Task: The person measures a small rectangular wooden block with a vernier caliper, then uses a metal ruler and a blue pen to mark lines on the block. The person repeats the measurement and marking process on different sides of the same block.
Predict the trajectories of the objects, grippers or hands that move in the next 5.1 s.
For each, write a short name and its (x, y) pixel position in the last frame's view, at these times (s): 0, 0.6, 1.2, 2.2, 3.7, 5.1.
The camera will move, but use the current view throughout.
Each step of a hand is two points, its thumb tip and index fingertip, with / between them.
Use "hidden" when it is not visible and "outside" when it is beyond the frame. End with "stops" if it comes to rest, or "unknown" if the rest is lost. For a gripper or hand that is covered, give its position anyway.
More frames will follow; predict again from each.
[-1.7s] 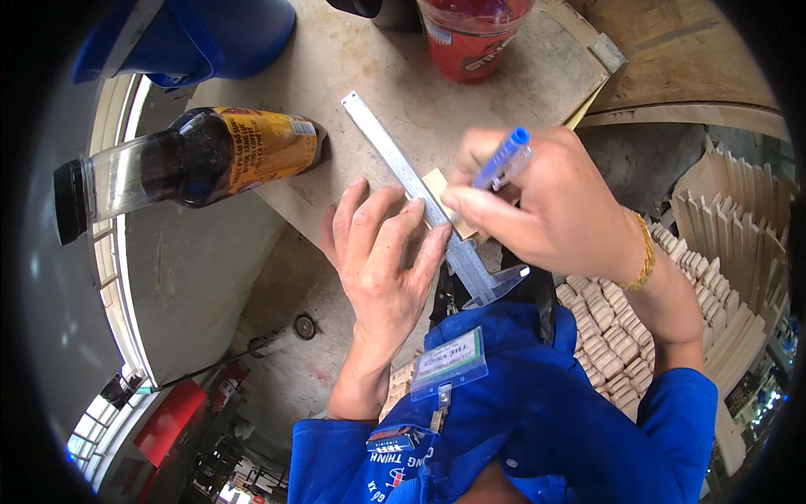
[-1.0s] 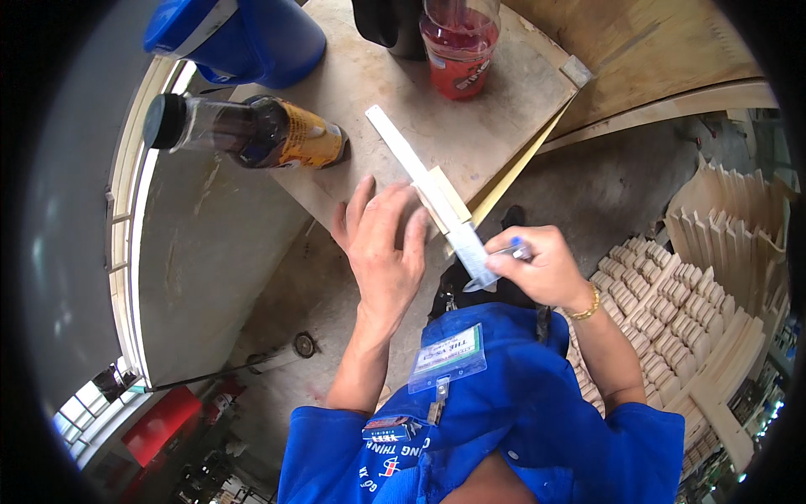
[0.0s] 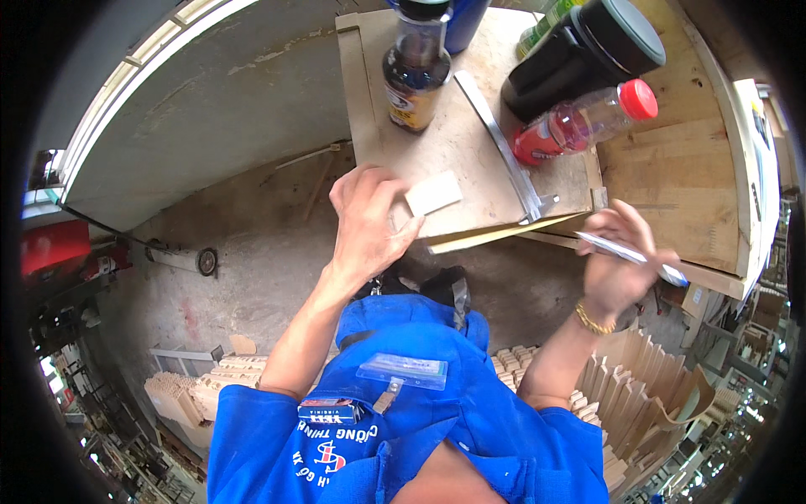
blue ballpoint pen: (630, 256) (485, 217) (478, 229) (474, 234) (482, 236) (485, 230)
right hand: (673, 254)/(610, 196) (428, 202)/(443, 200) (422, 207)/(443, 215) (424, 204)/(441, 212) (434, 203)/(451, 214) (437, 202)/(455, 212)

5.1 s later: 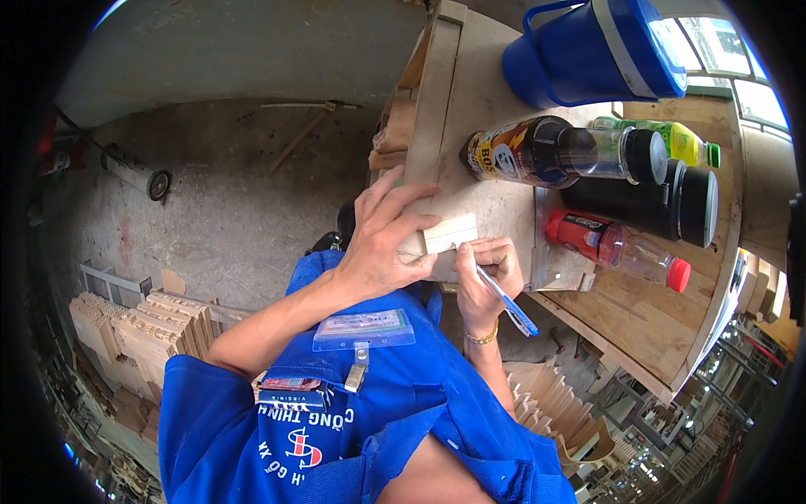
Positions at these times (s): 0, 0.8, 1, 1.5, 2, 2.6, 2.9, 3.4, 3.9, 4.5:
left hand: (423, 254)/(431, 224) (422, 252)/(432, 219) (427, 254)/(434, 207) (436, 249)/(441, 215) (436, 244)/(442, 210) (445, 247)/(451, 211) (445, 247)/(450, 211) (444, 245)/(450, 211) (444, 245)/(449, 211) (433, 242)/(442, 209)
right hand: (460, 245)/(473, 262) (473, 242)/(483, 254) (470, 243)/(484, 252) (467, 244)/(481, 252) (460, 245)/(472, 258) (474, 247)/(485, 261) (477, 246)/(485, 262) unknown

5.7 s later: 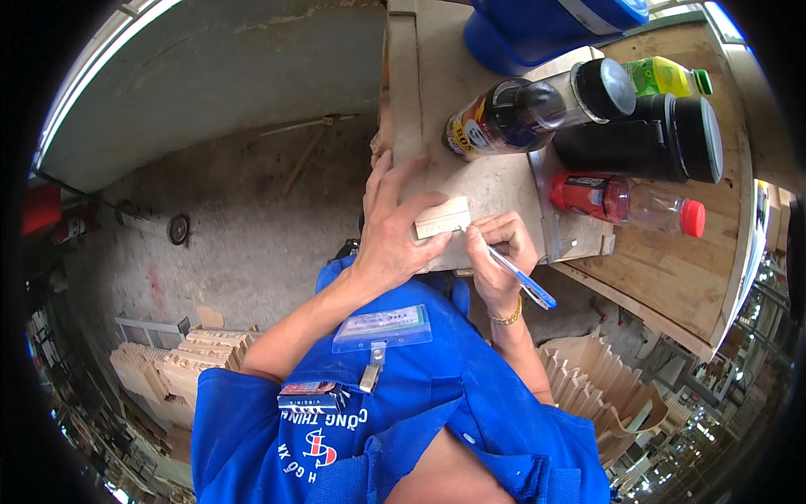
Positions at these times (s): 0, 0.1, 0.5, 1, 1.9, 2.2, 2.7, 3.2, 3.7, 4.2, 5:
small rectangular wooden block: (442, 218) (442, 218) (442, 218) (443, 219) (444, 223) (444, 218) (443, 218) (443, 219) (443, 219) (441, 218) (530, 320)
blue ballpoint pen: (508, 266) (507, 267) (505, 267) (505, 267) (517, 269) (511, 262) (513, 261) (513, 267) (514, 264) (534, 286) (535, 370)
right hand: (465, 229)/(480, 242) (466, 228)/(481, 242) (464, 228)/(478, 241) (466, 227)/(482, 243) (478, 233)/(490, 243) (471, 227)/(485, 237) (475, 228)/(488, 239) (476, 227)/(488, 239) (478, 227)/(490, 239) (511, 247)/(518, 249) (527, 339)/(556, 306)

